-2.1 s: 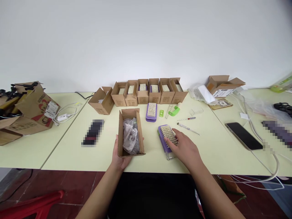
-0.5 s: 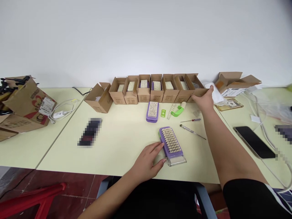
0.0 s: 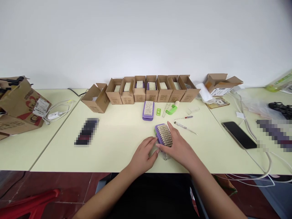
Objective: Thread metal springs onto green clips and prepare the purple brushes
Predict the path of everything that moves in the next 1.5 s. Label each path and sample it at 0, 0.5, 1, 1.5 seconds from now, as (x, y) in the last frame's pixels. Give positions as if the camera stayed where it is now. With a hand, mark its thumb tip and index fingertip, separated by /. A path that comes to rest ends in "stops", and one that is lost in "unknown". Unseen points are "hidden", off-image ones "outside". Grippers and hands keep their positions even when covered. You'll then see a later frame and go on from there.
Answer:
purple brush with white bristles: (163, 137) (149, 146) (141, 141) (141, 140)
clear plastic cover: (167, 155) (167, 147) (164, 143) (189, 122)
white roller with green ends: (166, 149) (163, 147) (154, 141) (153, 140)
left hand: (157, 152)/(159, 138) (150, 157)/(152, 134) (141, 149)/(143, 135) (140, 148)/(140, 133)
right hand: (160, 144)/(168, 122) (163, 154)/(160, 135) (161, 151)/(160, 137) (183, 126)/(191, 114)

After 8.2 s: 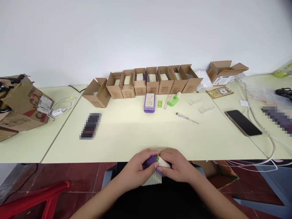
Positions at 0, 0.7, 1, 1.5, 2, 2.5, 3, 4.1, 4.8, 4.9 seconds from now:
purple brush with white bristles: (152, 170) (158, 181) (154, 181) (155, 178) (156, 174) (150, 155) (150, 153) (137, 129) stops
purple brush with white bristles: (150, 102) (150, 102) (150, 102) (150, 102) (150, 102) (150, 102) (150, 102) (150, 102) (155, 100) (156, 100)
clear plastic cover: (195, 100) (195, 100) (195, 100) (195, 100) (195, 100) (195, 100) (195, 100) (188, 99) stops
white roller with green ends: (163, 162) (165, 168) (160, 168) (158, 162) (176, 135) (184, 104) (180, 97) stops
left hand: (158, 166)/(161, 155) (156, 172)/(160, 170) (151, 171)/(153, 170) (150, 169)/(150, 168) (152, 172)/(153, 160) (143, 141)/(143, 137) (140, 140)/(141, 136) (144, 112)/(141, 101) (158, 110)/(155, 98) (160, 110)/(155, 96)
right hand: (156, 170)/(164, 167) (161, 175)/(171, 172) (157, 175)/(166, 172) (155, 169)/(166, 168) (175, 136)/(174, 137) (184, 106)/(186, 104) (178, 100)/(183, 96) (194, 94)/(193, 91) (194, 99)/(195, 95) (194, 99)/(195, 95)

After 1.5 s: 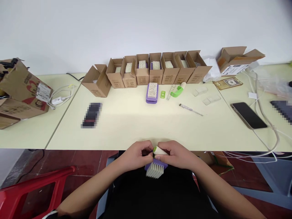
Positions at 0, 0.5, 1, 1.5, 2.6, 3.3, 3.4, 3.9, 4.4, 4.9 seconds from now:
purple brush with white bristles: (156, 165) (157, 162) (152, 145) (152, 143) (138, 119) stops
purple brush with white bristles: (152, 92) (152, 92) (152, 92) (152, 92) (152, 92) (158, 90) (159, 90) (169, 90) stops
clear plastic cover: (200, 91) (200, 91) (200, 91) (200, 91) (193, 89) (194, 89) (194, 89) (194, 90) hidden hidden
white roller with green ends: (160, 151) (180, 125) (188, 95) (185, 87) stops
small flat green clip: (163, 94) (163, 94) (163, 94) (163, 94) (163, 94) (166, 93) (166, 93) (177, 91) hidden hidden
left hand: (152, 157)/(151, 156) (154, 160)/(155, 149) (145, 131)/(145, 127) (142, 130)/(143, 126) (146, 102)/(144, 91) (161, 100)/(158, 87) (163, 100)/(158, 86) (173, 100)/(168, 86) (152, 97)/(145, 79) (132, 102)/(132, 93)
right hand: (156, 158)/(168, 157) (178, 126)/(177, 127) (189, 96)/(191, 94) (183, 91)/(188, 86) (201, 84)/(199, 81) (200, 89)/(201, 86) (200, 90)/(201, 86) (200, 89)/(199, 85) (176, 102)/(176, 94) (179, 99)/(180, 90)

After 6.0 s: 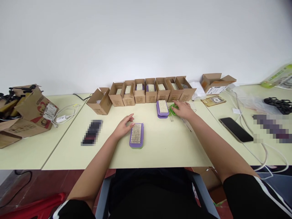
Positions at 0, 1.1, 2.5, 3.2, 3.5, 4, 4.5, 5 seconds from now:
purple brush with white bristles: (136, 135) (136, 135) (144, 127) stops
green U-shaped handle: hidden hidden (148, 135) (146, 134) (147, 133) (148, 133) (153, 130) (154, 129)
green U-shaped handle: (173, 109) (171, 104) stops
left hand: (134, 123)/(135, 114) (149, 115)/(148, 108) (141, 130)/(135, 124) (143, 136)/(138, 116) (143, 135)/(139, 118) (142, 135)/(139, 122) stops
right hand: (172, 107)/(173, 101) (172, 105)/(174, 99) (148, 130)/(148, 116) (149, 136)/(149, 123) (151, 135)/(149, 123) stops

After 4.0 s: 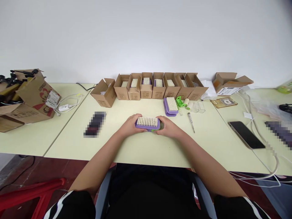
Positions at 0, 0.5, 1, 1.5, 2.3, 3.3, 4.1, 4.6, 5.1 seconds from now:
purple brush with white bristles: (147, 123) (148, 123) (148, 123) (146, 123) (130, 106) (156, 116) (163, 110) (165, 112) (179, 106)
green U-shaped handle: (152, 130) (159, 128) (161, 127) (162, 126) (164, 119) (162, 122) stops
left hand: (147, 132)/(144, 118) (147, 132)/(144, 118) (147, 132)/(144, 118) (146, 130)/(142, 118) (127, 108)/(130, 106) (151, 121)/(148, 112) (150, 119)/(149, 112) (153, 125)/(151, 120) (146, 116)/(145, 114)
right hand: (155, 132)/(155, 120) (156, 132)/(155, 121) (157, 132)/(156, 122) (159, 132)/(158, 121) (158, 127)/(158, 114) (161, 121)/(162, 112) (170, 113)/(169, 107) (173, 111)/(172, 107) (193, 106)/(187, 102)

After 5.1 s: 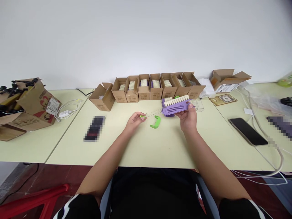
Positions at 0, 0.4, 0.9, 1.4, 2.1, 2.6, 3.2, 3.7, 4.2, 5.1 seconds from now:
purple brush with white bristles: (176, 106) (161, 115) (161, 112) (158, 118) (155, 117) (155, 116) (153, 113) (155, 107) stops
green U-shaped handle: (156, 122) (156, 122) (156, 122) (156, 122) (156, 122) (156, 122) (156, 122) (156, 122) (144, 129) (207, 107)
green clip with metal spring: (144, 116) (126, 109) (129, 110) (129, 110) (132, 111) (132, 112) (134, 111) (136, 112) stops
left hand: (144, 118)/(143, 116) (123, 110)/(124, 109) (126, 111)/(127, 111) (126, 111)/(127, 111) (129, 112)/(130, 112) (129, 112)/(130, 111) (131, 111)/(133, 112) (132, 111)/(135, 109) stops
right hand: (190, 105)/(185, 102) (171, 112)/(167, 107) (163, 117)/(170, 107) (154, 123)/(162, 109) (155, 124)/(161, 112) (155, 125)/(160, 112) (156, 121)/(152, 116) (160, 115)/(162, 106) (147, 136)/(147, 130) (210, 114)/(210, 108)

